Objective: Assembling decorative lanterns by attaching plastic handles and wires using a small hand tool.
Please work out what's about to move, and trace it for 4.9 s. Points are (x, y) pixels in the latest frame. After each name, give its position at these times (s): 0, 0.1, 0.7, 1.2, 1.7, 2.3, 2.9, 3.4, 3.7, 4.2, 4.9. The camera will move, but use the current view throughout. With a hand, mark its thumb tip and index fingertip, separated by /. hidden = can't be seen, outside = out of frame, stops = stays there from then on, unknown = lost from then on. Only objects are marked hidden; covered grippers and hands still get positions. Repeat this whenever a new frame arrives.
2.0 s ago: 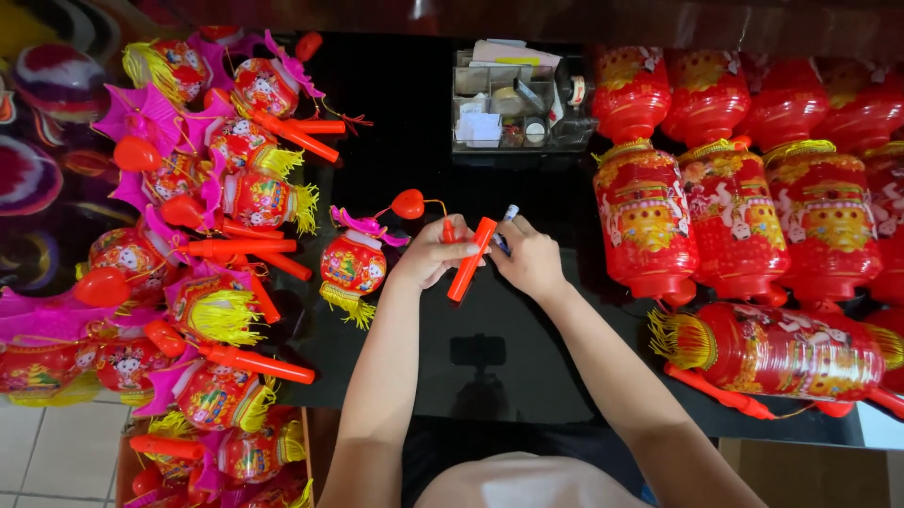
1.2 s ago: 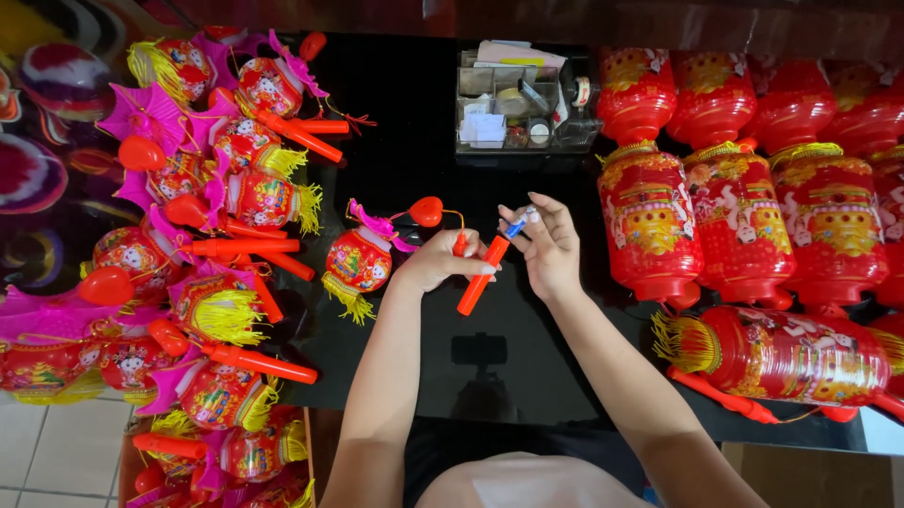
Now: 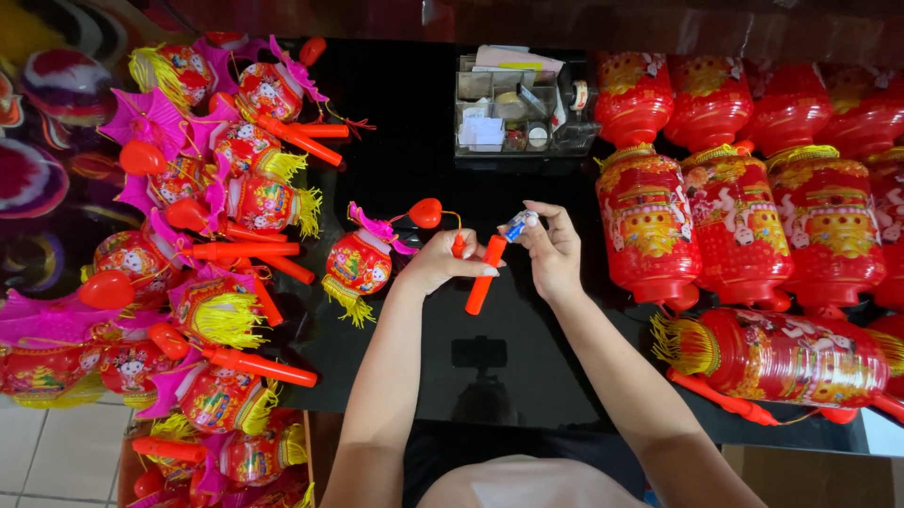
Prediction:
red plastic handle tube: (486, 274) (487, 272) (483, 271) (485, 268) (484, 268) (484, 268) (485, 269) (484, 269) (482, 271) (481, 271) (483, 244)
blue and white battery: hidden hidden hidden (512, 224) (533, 206) (530, 216) (529, 222) (528, 231) (527, 230) (520, 232) (483, 203)
red handle cap on wire: (458, 246) (460, 245) (456, 242) (455, 242) (455, 241) (456, 241) (457, 241) (456, 242) (457, 243) (459, 243) (446, 228)
left hand: (497, 278)/(464, 258) (498, 279)/(465, 259) (496, 272)/(462, 256) (496, 267)/(459, 253) (494, 268)/(461, 253) (494, 268)/(461, 252) (495, 269)/(462, 253) (494, 269)/(462, 253) (494, 271)/(462, 255) (495, 275)/(464, 258) (488, 239)/(458, 236)
right hand: (531, 219)/(529, 205) (530, 220)/(529, 206) (499, 241)/(491, 226) (509, 234)/(516, 209) (534, 213)/(532, 196) (536, 215)/(523, 188) (534, 213)/(527, 198) (530, 216)/(526, 206) (515, 229)/(519, 220) (517, 238)/(532, 207) (486, 252)/(486, 221)

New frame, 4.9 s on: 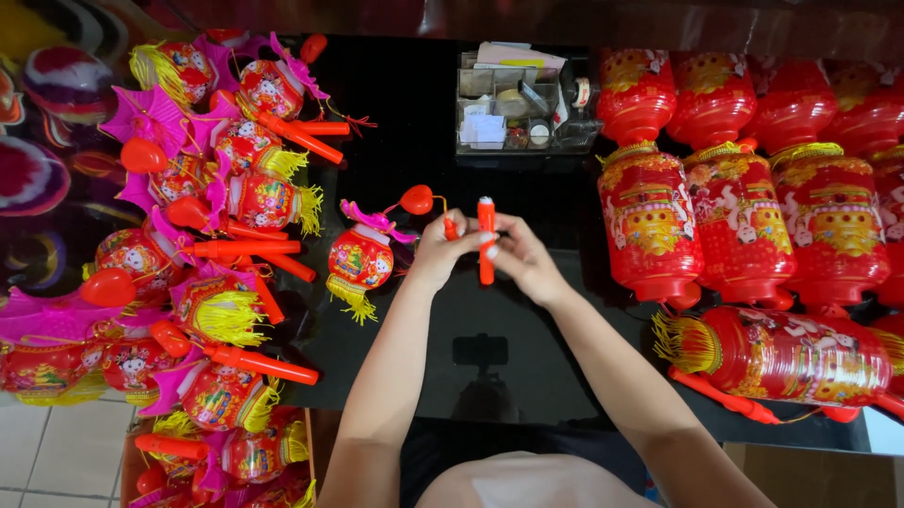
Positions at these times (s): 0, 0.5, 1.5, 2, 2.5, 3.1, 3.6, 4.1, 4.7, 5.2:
red plastic handle tube: (486, 243) (487, 236) (494, 247) (495, 248) (495, 249) (494, 245) (495, 249) stops
red handle cap on wire: (449, 227) (432, 208) (458, 211) (456, 212) (458, 212) (461, 213) (462, 215) (467, 218) stops
left hand: (491, 238)/(461, 235) (448, 209)/(443, 207) (466, 221)/(461, 193) (467, 220)/(462, 195) (468, 224)/(461, 193) (470, 225)/(466, 196) (473, 228)/(469, 198) (476, 233)/(474, 201) stops
right hand: (489, 251)/(489, 220) (494, 244)/(484, 223) (490, 250)/(487, 233) (486, 249)/(486, 233) (497, 244)/(482, 232) (492, 244)/(490, 239) (487, 249)/(486, 239) (489, 247)/(486, 245) (482, 256)/(492, 236) (486, 250)/(485, 238)

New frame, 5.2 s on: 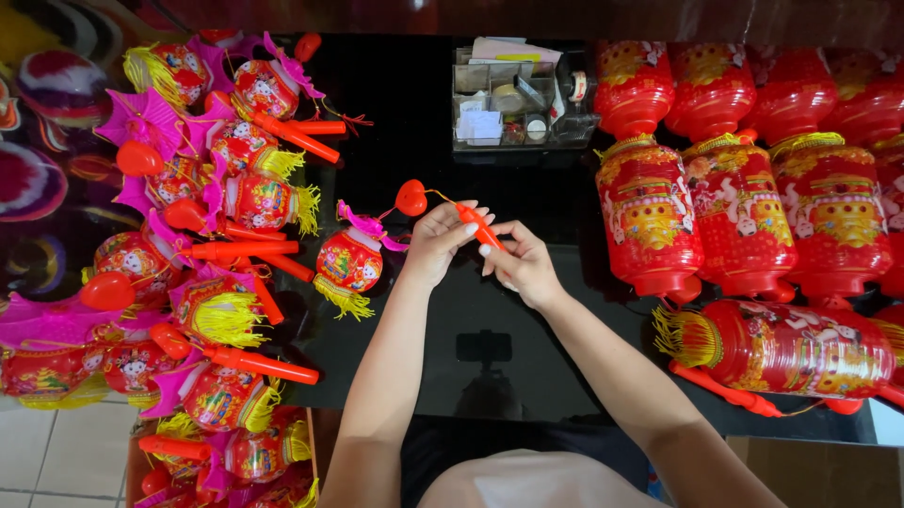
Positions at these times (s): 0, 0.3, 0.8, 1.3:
right hand: (486, 246)/(484, 234) (500, 231)/(485, 248) stops

